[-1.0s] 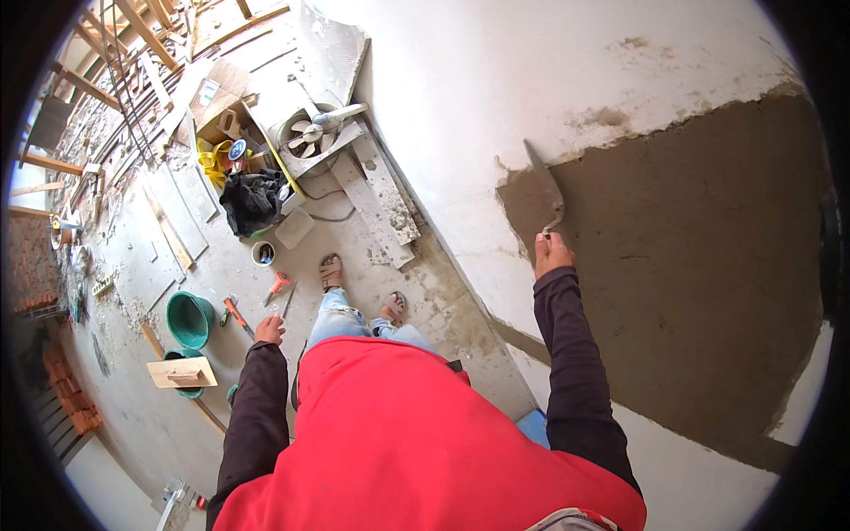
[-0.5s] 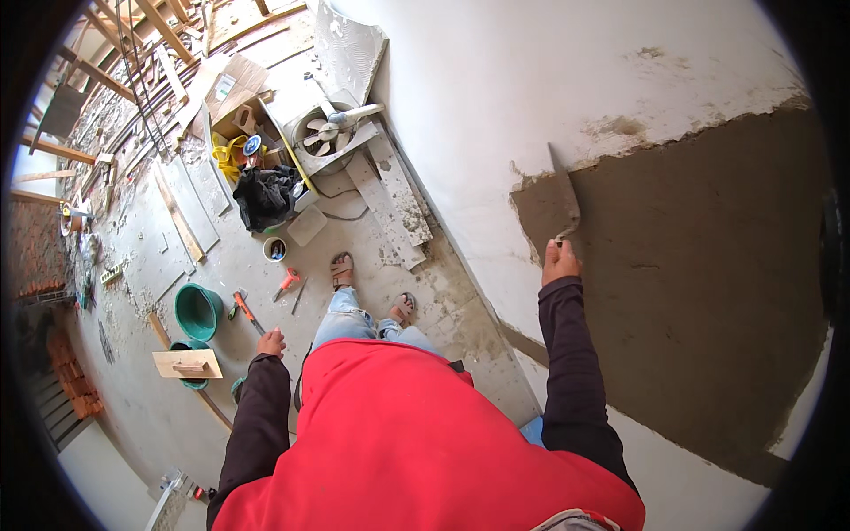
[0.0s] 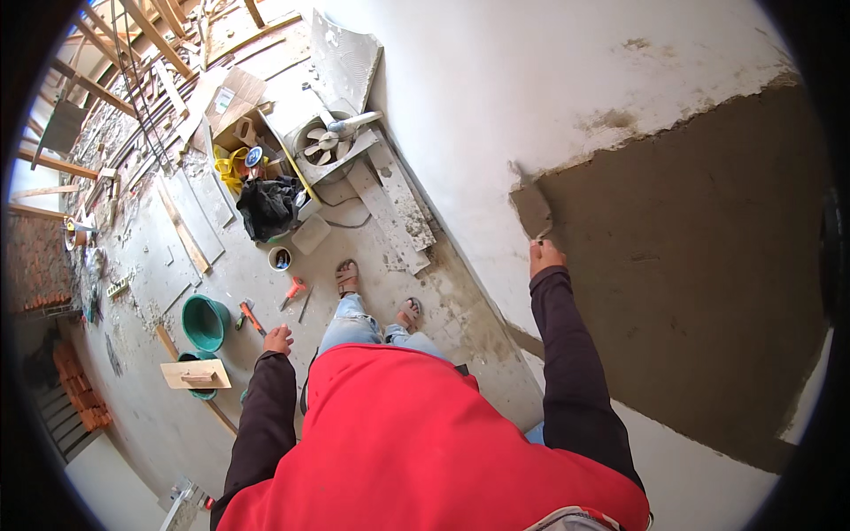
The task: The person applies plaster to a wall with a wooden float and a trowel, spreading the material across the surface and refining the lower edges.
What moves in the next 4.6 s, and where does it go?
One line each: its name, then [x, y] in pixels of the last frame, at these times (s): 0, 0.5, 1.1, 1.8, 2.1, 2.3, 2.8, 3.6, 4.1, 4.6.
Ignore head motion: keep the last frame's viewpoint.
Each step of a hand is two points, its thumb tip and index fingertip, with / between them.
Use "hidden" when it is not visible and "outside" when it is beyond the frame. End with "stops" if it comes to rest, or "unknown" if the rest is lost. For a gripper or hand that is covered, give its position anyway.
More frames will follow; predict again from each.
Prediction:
pointed steel trowel with wooden handle: [534, 212] [530, 218] [624, 195] hidden [767, 147] hidden [735, 159] [813, 333] [824, 254] hidden
left hand: [285, 323]/[287, 327] [285, 326]/[287, 330] [297, 301]/[299, 306] [301, 281]/[299, 290] [306, 270]/[307, 280] [309, 271]/[308, 282] [297, 268]/[303, 285] [314, 261]/[310, 263] [324, 252]/[319, 253] [301, 259]/[295, 255]
right hand: [535, 242]/[543, 249] [527, 247]/[536, 252] [612, 239]/[617, 250] [794, 219]/[772, 233] [769, 213]/[756, 237] [794, 214]/[778, 241] [712, 223]/[711, 239] [783, 350]/[765, 327] [794, 265]/[768, 255] [788, 212]/[763, 205]

